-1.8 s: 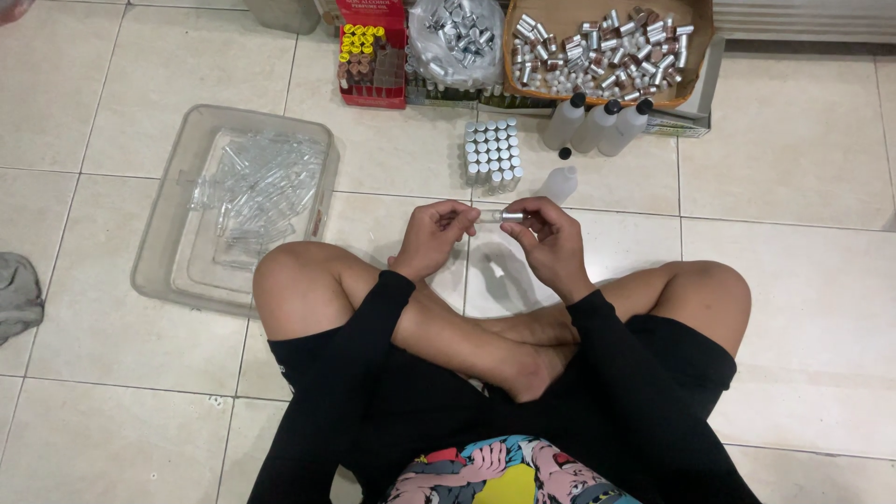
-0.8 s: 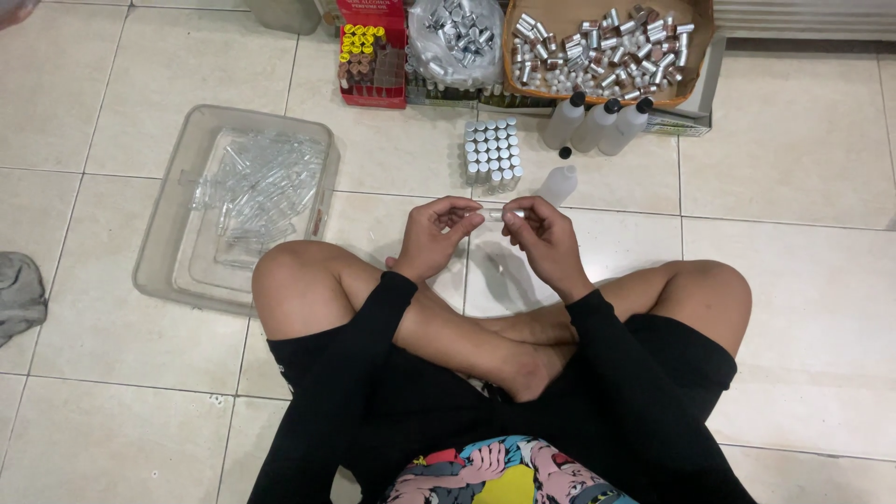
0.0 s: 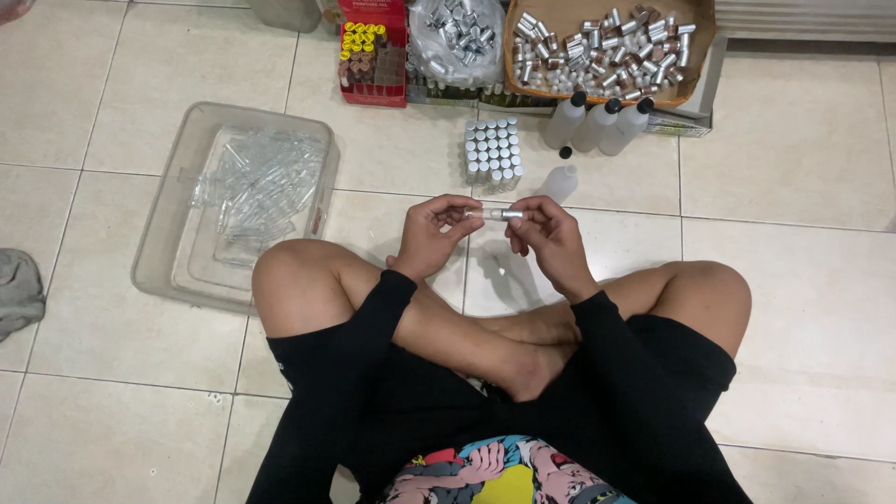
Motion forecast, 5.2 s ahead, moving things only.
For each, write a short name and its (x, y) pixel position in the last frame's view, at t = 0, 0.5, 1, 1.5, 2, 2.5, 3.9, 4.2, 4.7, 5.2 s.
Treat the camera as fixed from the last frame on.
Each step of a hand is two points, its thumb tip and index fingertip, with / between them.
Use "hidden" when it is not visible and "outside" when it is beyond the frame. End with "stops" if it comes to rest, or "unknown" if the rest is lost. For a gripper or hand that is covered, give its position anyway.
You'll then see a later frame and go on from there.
small glass vial with silver cap: (494, 214) (494, 215) (498, 217) (499, 223) (515, 219) (524, 226) (538, 214) (538, 222) (553, 214) (584, 200)
left hand: (484, 223)/(479, 201) (484, 222)/(479, 202) (483, 220)/(485, 209) (488, 227)/(485, 209) (506, 229)/(496, 204) (515, 241)/(512, 231) (455, 183)/(480, 150) (442, 180)/(469, 149) (433, 180)/(449, 143) (421, 185)/(429, 152)
right hand: (512, 221)/(511, 210) (511, 223)/(507, 210) (510, 223)/(508, 208) (513, 222)/(508, 212) (527, 214)/(535, 190) (528, 222)/(546, 198) (526, 225)/(562, 168) (526, 230)/(581, 189) (529, 221)/(592, 179) (565, 203)/(628, 164)

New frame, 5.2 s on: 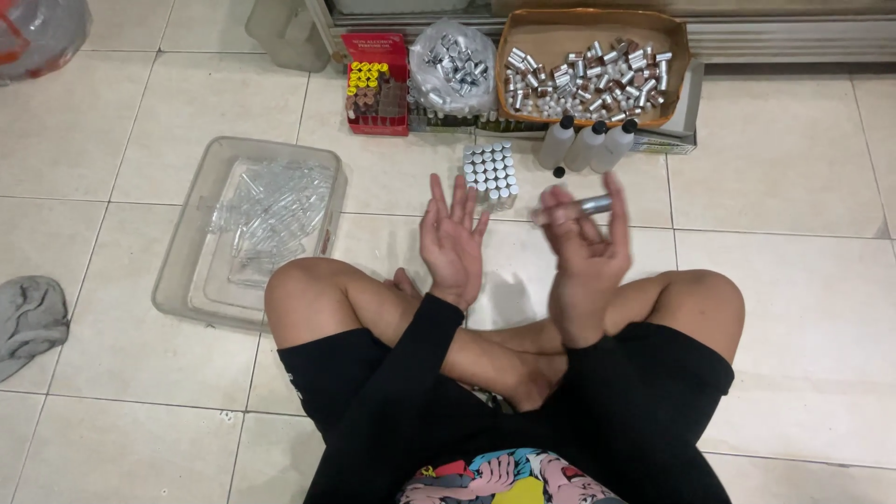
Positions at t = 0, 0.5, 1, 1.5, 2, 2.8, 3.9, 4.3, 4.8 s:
small glass vial with silver cap: (574, 210) (563, 213) (557, 225) (557, 227) (530, 243) (630, 210) (611, 220) (596, 220) (548, 243)
left hand: (424, 202)/(431, 173) (413, 210)/(422, 189) (423, 218)/(426, 197) (430, 220)/(429, 195) (452, 227)/(461, 197) (430, 212)/(450, 187) (439, 218)/(449, 188) (454, 225)/(463, 193) (464, 222)/(481, 192)
right hand: (556, 212)/(613, 176) (550, 220)/(565, 173) (544, 234)/(560, 186) (542, 235)/(563, 196) (521, 249)/(537, 210) (614, 210)/(662, 181) (597, 220)/(641, 191) (589, 216)/(612, 191) (542, 243)/(554, 213)

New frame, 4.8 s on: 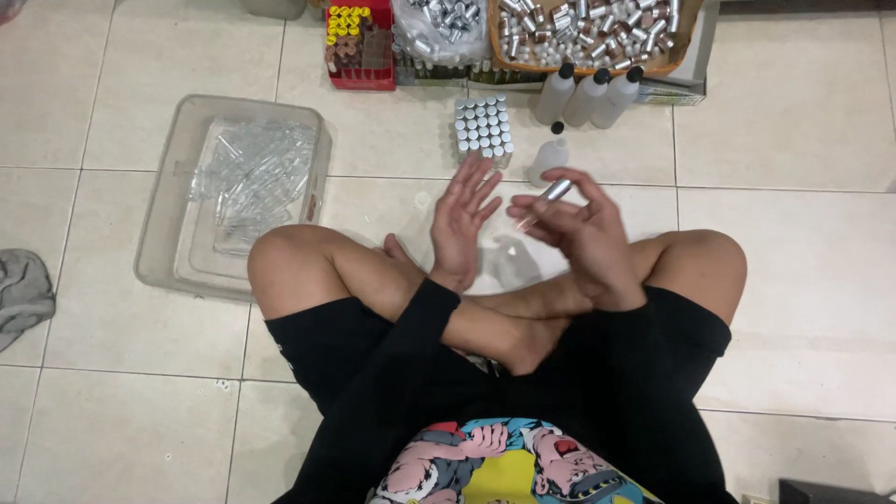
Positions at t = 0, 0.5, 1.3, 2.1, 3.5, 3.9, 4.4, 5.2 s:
small glass vial with silver cap: (543, 204) (525, 212) (631, 169) (520, 211) (592, 179) (579, 183) (583, 172) (522, 213)
left hand: (453, 184)/(472, 150) (468, 183)/(480, 149) (433, 170)/(438, 137) (478, 182)/(479, 145) (426, 176)/(414, 145) (418, 191)/(397, 157) (415, 176)/(401, 139) (486, 175)/(473, 130)
right hand: (537, 205)/(550, 172) (516, 214)/(532, 178) (624, 165)/(664, 139) (502, 216)/(534, 175) (574, 181)/(616, 141) (565, 187)/(593, 145) (570, 171)/(602, 129) (501, 216)/(545, 176)

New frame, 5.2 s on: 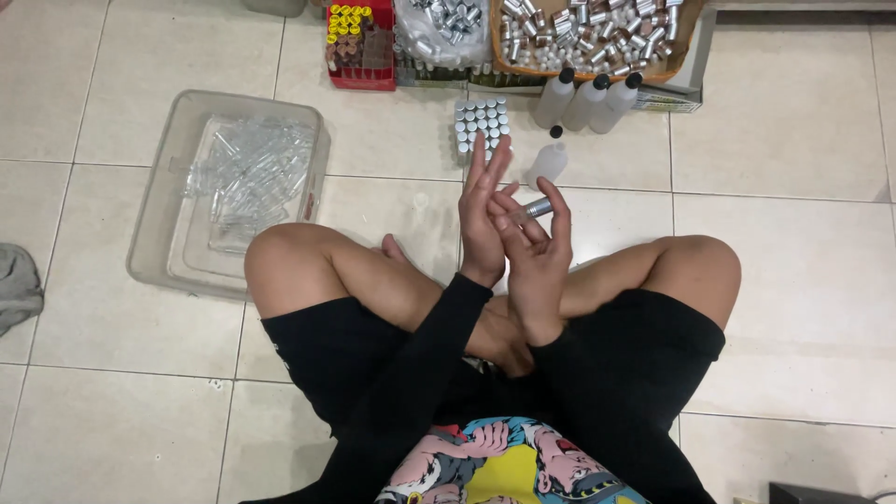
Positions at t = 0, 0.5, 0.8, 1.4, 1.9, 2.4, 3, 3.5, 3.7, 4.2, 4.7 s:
small glass vial with silver cap: (522, 214) (567, 199) (586, 187) (612, 181) (576, 185) (574, 192) (622, 172) (575, 181) (596, 184) (590, 173) (601, 168)
left hand: (487, 176)/(474, 131) (439, 169)/(443, 131) (419, 182)/(419, 148) (429, 186)/(447, 154) (433, 184)/(430, 146) (443, 187)/(432, 149) (428, 184)/(429, 150) (435, 178)/(467, 164) (420, 170)/(455, 155) (404, 175)/(434, 158) (394, 177)/(425, 159)
right hand: (502, 217)/(545, 178) (552, 198)/(595, 171) (580, 182)/(603, 158) (611, 171)/(620, 152) (562, 189)/(592, 148) (558, 197)/(593, 155) (604, 180)/(646, 134) (553, 195)/(593, 139) (563, 187)/(632, 150) (565, 176)/(621, 138) (579, 171)/(628, 132)

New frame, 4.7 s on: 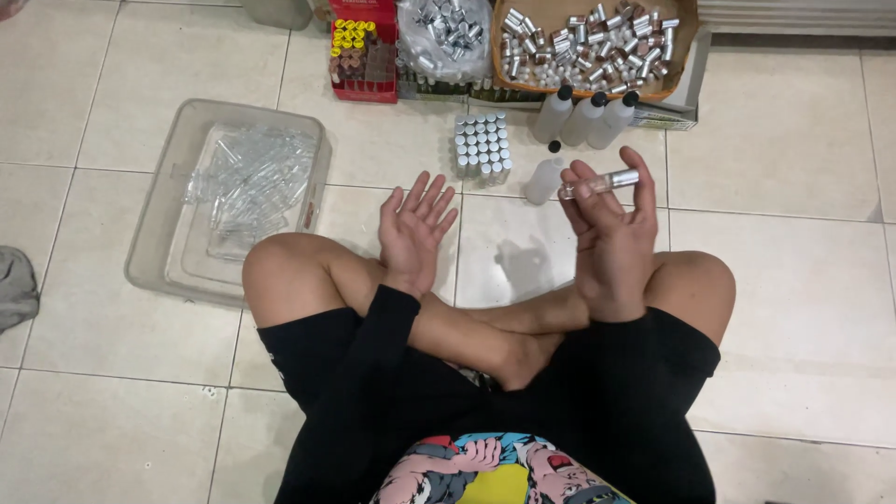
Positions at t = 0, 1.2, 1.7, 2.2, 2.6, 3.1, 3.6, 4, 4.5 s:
small glass vial with silver cap: (599, 185) (502, 218) (566, 198) (591, 186) (567, 194) (554, 204) (513, 226) (561, 210) (607, 179)
left hand: (395, 190)/(426, 172) (453, 181)/(475, 157) (418, 179)/(447, 160) (398, 186)/(430, 170) (415, 187)/(432, 175) (431, 187)/(457, 176) (461, 192)/(485, 177) (435, 183)/(456, 161) (379, 180)/(408, 160)
right hand: (578, 188)/(626, 151) (487, 230)/(528, 182) (535, 203)/(590, 163) (566, 194)/(614, 150) (548, 209)/(578, 154) (534, 219)/(566, 166) (498, 242)/(526, 192) (535, 213)/(584, 179) (589, 187)/(626, 141)

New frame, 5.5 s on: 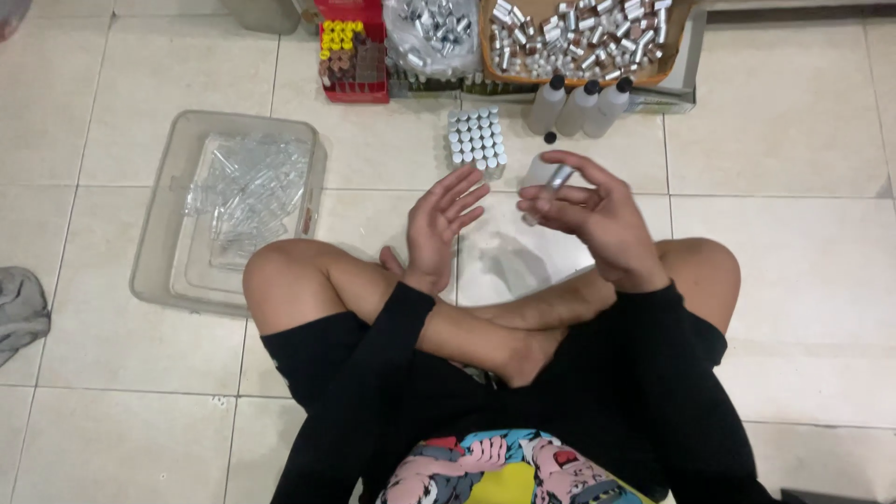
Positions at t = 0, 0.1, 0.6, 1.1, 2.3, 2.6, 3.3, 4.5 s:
small glass vial with silver cap: (549, 193) (590, 165) (553, 180) (532, 195) (542, 189) (496, 211) (496, 208) (517, 208)
left hand: (437, 188)/(466, 166) (405, 175)/(439, 156) (412, 181)/(451, 159) (456, 171)/(483, 150) (415, 187)/(442, 171) (486, 181)/(505, 168) (444, 179)/(483, 164) (443, 186)/(468, 162)
right hand: (532, 207)/(544, 152) (578, 172)/(601, 121) (538, 194)/(548, 141) (518, 204)/(530, 162) (528, 197)/(540, 152) (485, 220)/(515, 174) (478, 217)/(500, 169) (505, 214)/(522, 174)

